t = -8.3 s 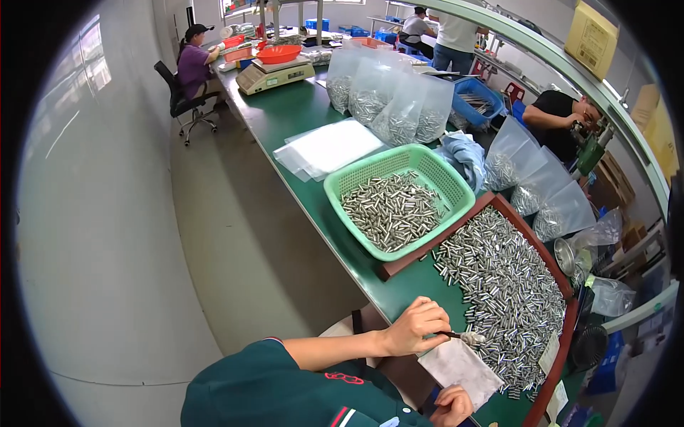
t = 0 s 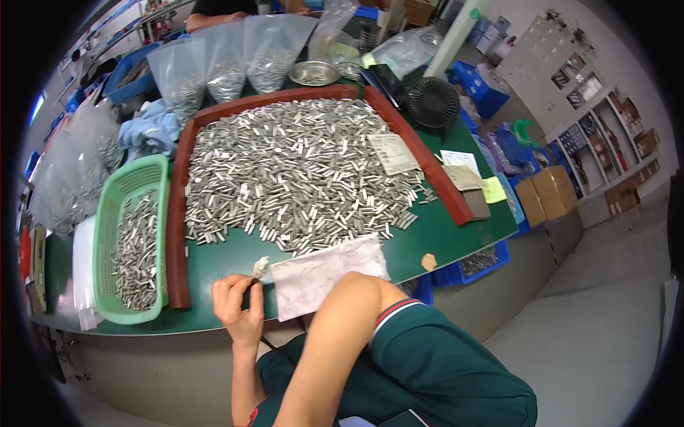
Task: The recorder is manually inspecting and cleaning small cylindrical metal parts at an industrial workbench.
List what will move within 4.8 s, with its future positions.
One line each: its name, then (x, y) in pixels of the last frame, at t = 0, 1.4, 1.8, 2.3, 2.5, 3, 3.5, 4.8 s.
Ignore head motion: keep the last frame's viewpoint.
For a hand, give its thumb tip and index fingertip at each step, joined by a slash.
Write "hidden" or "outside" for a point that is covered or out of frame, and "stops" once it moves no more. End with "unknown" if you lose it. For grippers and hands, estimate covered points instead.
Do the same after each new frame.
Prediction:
metal scraper tool with wrapped handle: (255, 278) (313, 278) (338, 285) (334, 280) (335, 282) (333, 281) (337, 288) (332, 277)
left hand: (252, 286)/(248, 284) (305, 285)/(296, 270) (223, 246)/(226, 243) (230, 241)/(226, 236) (229, 244)/(225, 239) (246, 259)/(241, 257) (249, 275)/(249, 264) (259, 279)/(258, 275)

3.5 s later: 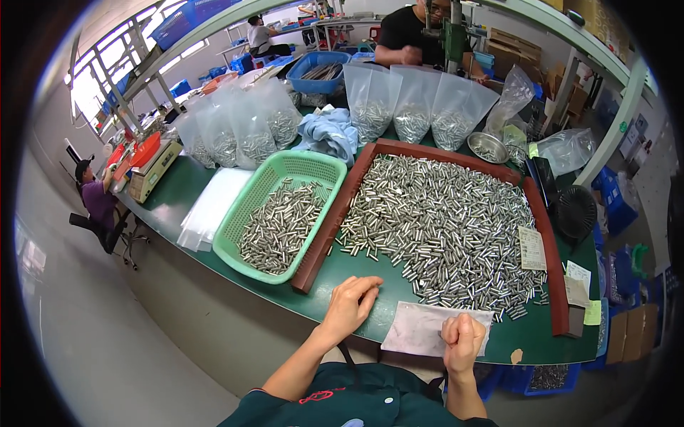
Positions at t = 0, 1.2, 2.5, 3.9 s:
small cylindrical metal pin: hidden (382, 297) hidden (374, 263)
left hand: (371, 291)/(377, 282) (379, 298)/(380, 294) (358, 265)/(363, 268) (370, 260)/(375, 260)
right hand: (461, 316)/(454, 341) (473, 311)/(462, 336) (477, 310)/(465, 337) (477, 310)/(467, 335)

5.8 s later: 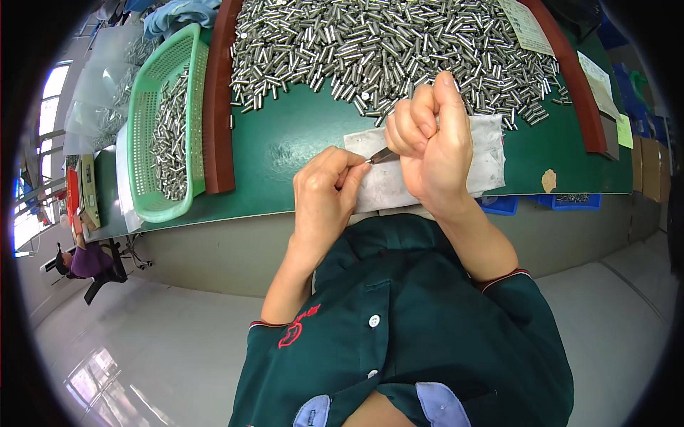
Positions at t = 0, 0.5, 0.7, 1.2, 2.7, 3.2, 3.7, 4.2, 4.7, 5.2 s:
small cylindrical metal pin: hidden (369, 162) (368, 158) (312, 141) hidden hidden hidden hidden hidden hidden
small handful of metal pins: hidden hidden hidden hidden (311, 136) (349, 143) (344, 147) (352, 142) stops
right hand: (446, 76)/(430, 130) (417, 85)/(408, 143) (402, 82)/(397, 142) (411, 86)/(408, 142) (421, 84)/(413, 140) (423, 88)/(413, 142) stops

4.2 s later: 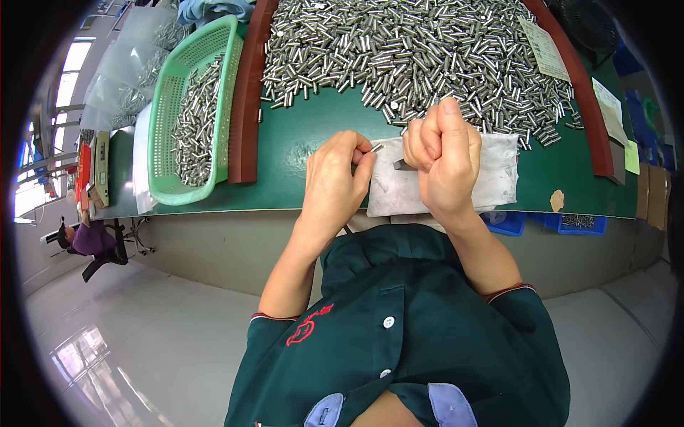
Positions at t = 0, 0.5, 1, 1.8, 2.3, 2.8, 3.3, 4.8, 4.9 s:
small handful of metal pins: (376, 148) (375, 148) (374, 145) (358, 134) (353, 132) (345, 131) hidden hidden hidden
left hand: (366, 157)/(360, 155) (365, 156)/(360, 156) (364, 151)/(358, 152) (352, 140)/(353, 132) (345, 132)/(358, 125) (336, 126)/(354, 123) (330, 95)/(324, 91) (328, 108)/(327, 105) (330, 108)/(329, 107)

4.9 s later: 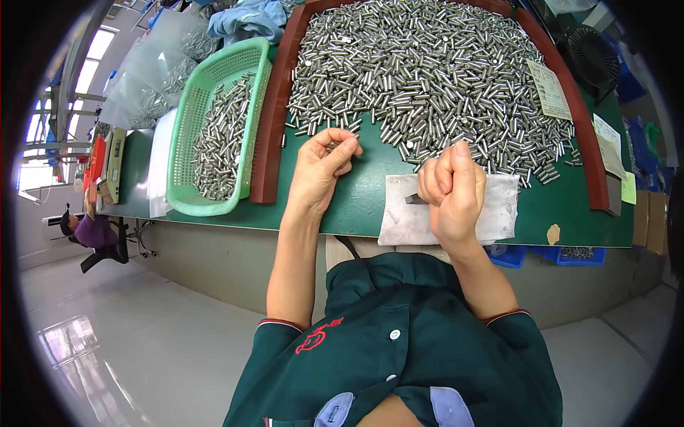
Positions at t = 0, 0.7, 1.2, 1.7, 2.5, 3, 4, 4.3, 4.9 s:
small cylindrical metal pin: (355, 137) (399, 208) (397, 208) (398, 209) (396, 205) (353, 177) hidden hidden hidden
left hand: (351, 141)/(350, 140) (391, 213)/(387, 210) (389, 215)/(387, 210) (390, 215)/(387, 212) (387, 210)/(384, 207) (343, 173)/(352, 174) (352, 135)/(347, 131) (356, 141)/(348, 138) (379, 184)/(379, 178)
right hand: (459, 145)/(447, 189) (477, 153)/(459, 199) unknown

